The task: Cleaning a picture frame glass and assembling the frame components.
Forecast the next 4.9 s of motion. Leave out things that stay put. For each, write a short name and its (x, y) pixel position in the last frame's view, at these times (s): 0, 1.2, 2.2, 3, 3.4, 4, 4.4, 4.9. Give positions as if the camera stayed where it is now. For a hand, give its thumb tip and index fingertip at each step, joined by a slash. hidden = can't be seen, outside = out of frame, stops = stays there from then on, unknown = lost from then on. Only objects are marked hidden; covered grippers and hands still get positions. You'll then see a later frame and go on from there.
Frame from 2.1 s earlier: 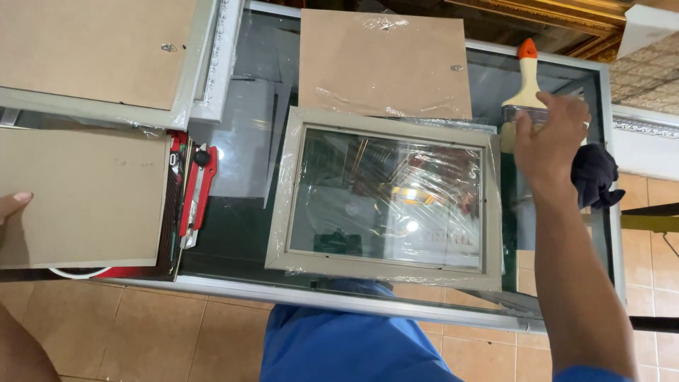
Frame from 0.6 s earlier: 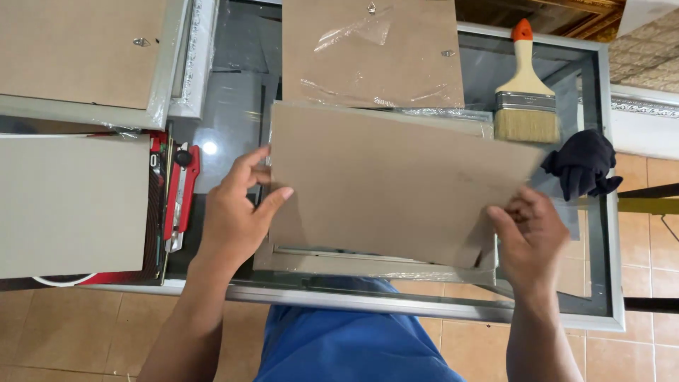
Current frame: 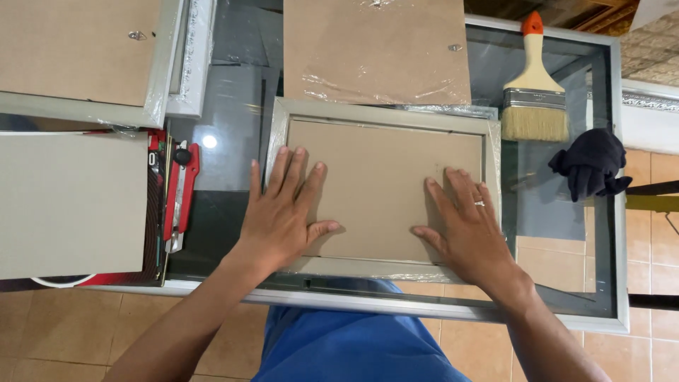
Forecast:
clear plastic film: (377, 53) (411, 62) (378, 185) (376, 196) (376, 196) (376, 196) (376, 196) hidden
brown backing board with hangers: (376, 47) (376, 47) (376, 47) (373, 51) (380, 42) (381, 231) (367, 208) (379, 187)
left hand: (335, 224)/(316, 162) (340, 0)/(340, 2) (378, 292)/(379, 223) (375, 286)/(379, 236) (373, 285)/(378, 238) (371, 281)/(364, 271) (371, 279)/(364, 250) (352, 304)/(354, 278)
right hand: (418, 230)/(433, 182) (510, 63)/(530, 38) (425, 201)/(444, 164) (408, 33)/outside (423, 12)/outside (421, 162)/(429, 156) (409, 282)/(378, 227) (411, 261)/(393, 208)

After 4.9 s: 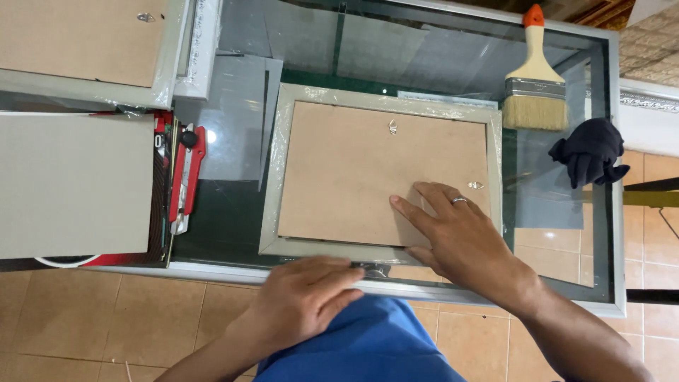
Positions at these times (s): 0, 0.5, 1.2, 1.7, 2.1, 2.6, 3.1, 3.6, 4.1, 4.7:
left hand: (358, 290)/(360, 265) (323, 241)/(301, 193) (307, 235)/(295, 199) (322, 118)/(324, 107) (329, 102)/(326, 102) (275, 144)/(273, 145) (287, 165)/(276, 168) (307, 227)/(308, 229) (323, 234)/(319, 236) (288, 170)/(253, 151)
right hand: (414, 251)/(397, 198) (415, 258)/(444, 206) (415, 251)/(442, 208) (450, 130)/(451, 121) (458, 128)/(456, 127) (493, 172)/(497, 178) (490, 180)/(495, 191) (453, 255)/(452, 255) (441, 249)/(445, 253) (479, 193)/(507, 187)

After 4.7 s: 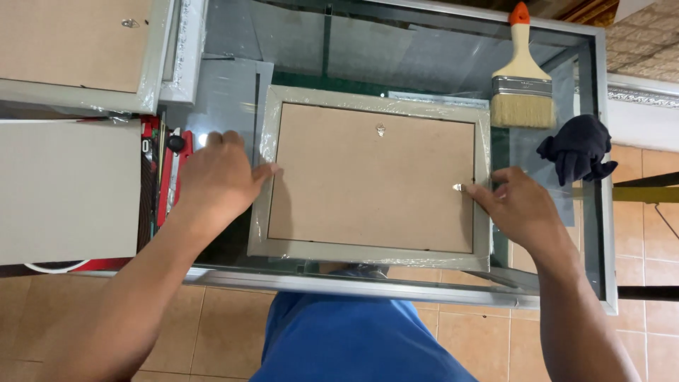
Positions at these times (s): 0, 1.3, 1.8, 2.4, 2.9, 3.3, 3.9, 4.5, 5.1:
white picture frame: (372, 177) (341, 226) (297, 154) (3, 18) outside (35, 7) (26, 3) stops
white picture frame in plastic wrap: hidden (439, 176) (439, 176) (439, 176) (439, 176) (439, 176) (436, 166) (440, 161) (432, 296)
left hand: (277, 169)/(242, 151) (232, 223)/(190, 207) (274, 262)/(260, 211) outside outside (6, 69)/(26, 89) (338, 82)/(303, 52) (337, 84)/(305, 55) (341, 79)/(310, 50)
right hand: (469, 188)/(497, 181) (494, 254)/(479, 240) (437, 207)/(428, 182) (466, 354)/(419, 316) (453, 288)/(443, 268) (448, 255)/(441, 244) (450, 244)/(440, 241) (453, 222)/(454, 211) (462, 367)/(461, 341)

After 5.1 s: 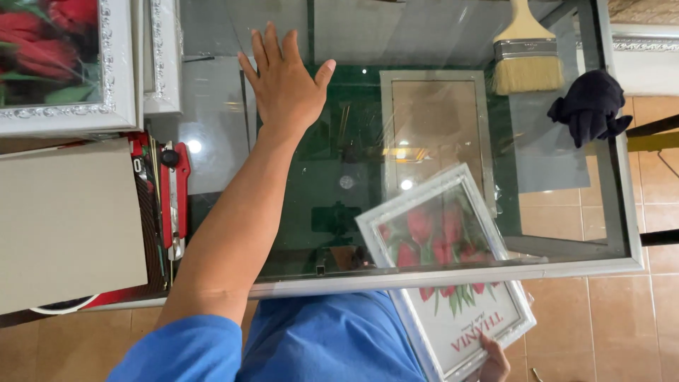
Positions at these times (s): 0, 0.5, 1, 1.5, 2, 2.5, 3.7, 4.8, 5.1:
white picture frame in plastic wrap: (448, 278) (517, 296) (614, 322) (438, 134) (378, 147) (372, 157) stops
red utility knife: (174, 198) (174, 198) (174, 198) (174, 198) (174, 198) (174, 198) (203, 89) (235, 219) (253, 203)
left hand: (327, 64)/(291, 36) (330, 60)/(294, 31) (460, 144)/(449, 95) (260, 169)/(252, 166) (253, 170)/(258, 122) (245, 163)/(263, 134) (207, 86)/(174, 60) (249, 217)/(235, 209) (272, 206)/(262, 184)

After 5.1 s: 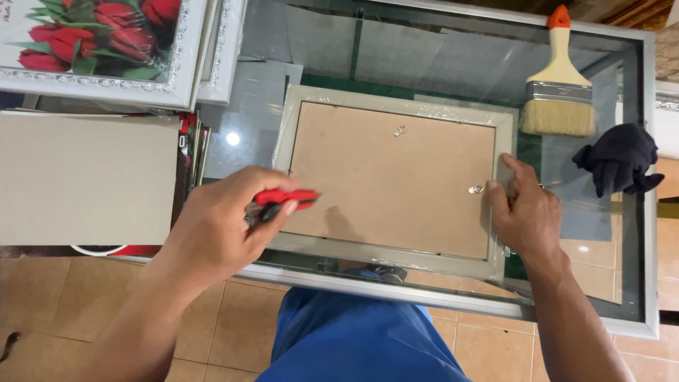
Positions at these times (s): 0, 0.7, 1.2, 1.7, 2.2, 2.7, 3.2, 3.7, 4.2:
red utility knife: (278, 202) (493, 103) (288, 82) (445, 101) (492, 125) (496, 175) (493, 239) (310, 208) (185, 186)
left hand: (294, 208)/(289, 186) (481, 114)/(492, 94) (288, 92)/(291, 74) (437, 108)/(433, 84) (492, 130)/(491, 105) (494, 181)/(492, 156) (480, 247)/(499, 229) (302, 219)/(322, 211) (206, 173)/(187, 153)
right hand: (497, 185)/(510, 159) (493, 188)/(507, 162) (497, 188)/(511, 162) (505, 181)/(504, 160) (504, 180)/(499, 155) (504, 177)/(497, 152) (502, 178)/(498, 151) (507, 179)/(502, 156) (504, 180)/(505, 157)

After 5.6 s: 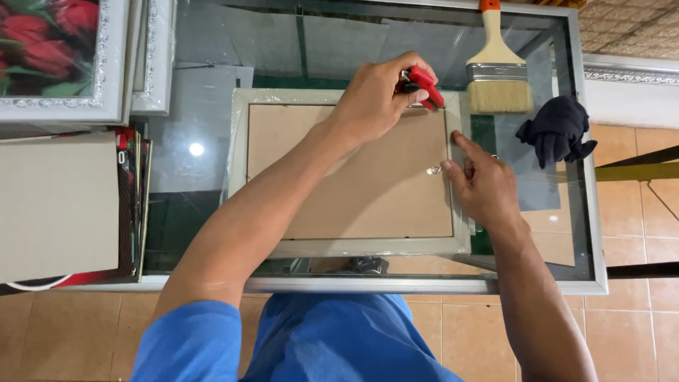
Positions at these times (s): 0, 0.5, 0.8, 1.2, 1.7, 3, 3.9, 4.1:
red utility knife: (422, 87) (218, 86) (301, 82) (413, 91) (429, 210) (205, 231) (383, 214) (279, 210)
left hand: (423, 97)/(429, 82) (227, 97)/(228, 80) (302, 85)/(288, 60) (417, 96)/(404, 74) (435, 213)/(427, 191) (216, 231)/(198, 214) (383, 221)/(387, 205) (283, 213)/(277, 202)
right hand: (449, 166)/(459, 136) (450, 165)/(460, 137) (450, 162)/(458, 136) (451, 162)/(458, 136) (465, 157)/(454, 133) (457, 163)/(462, 139) stops

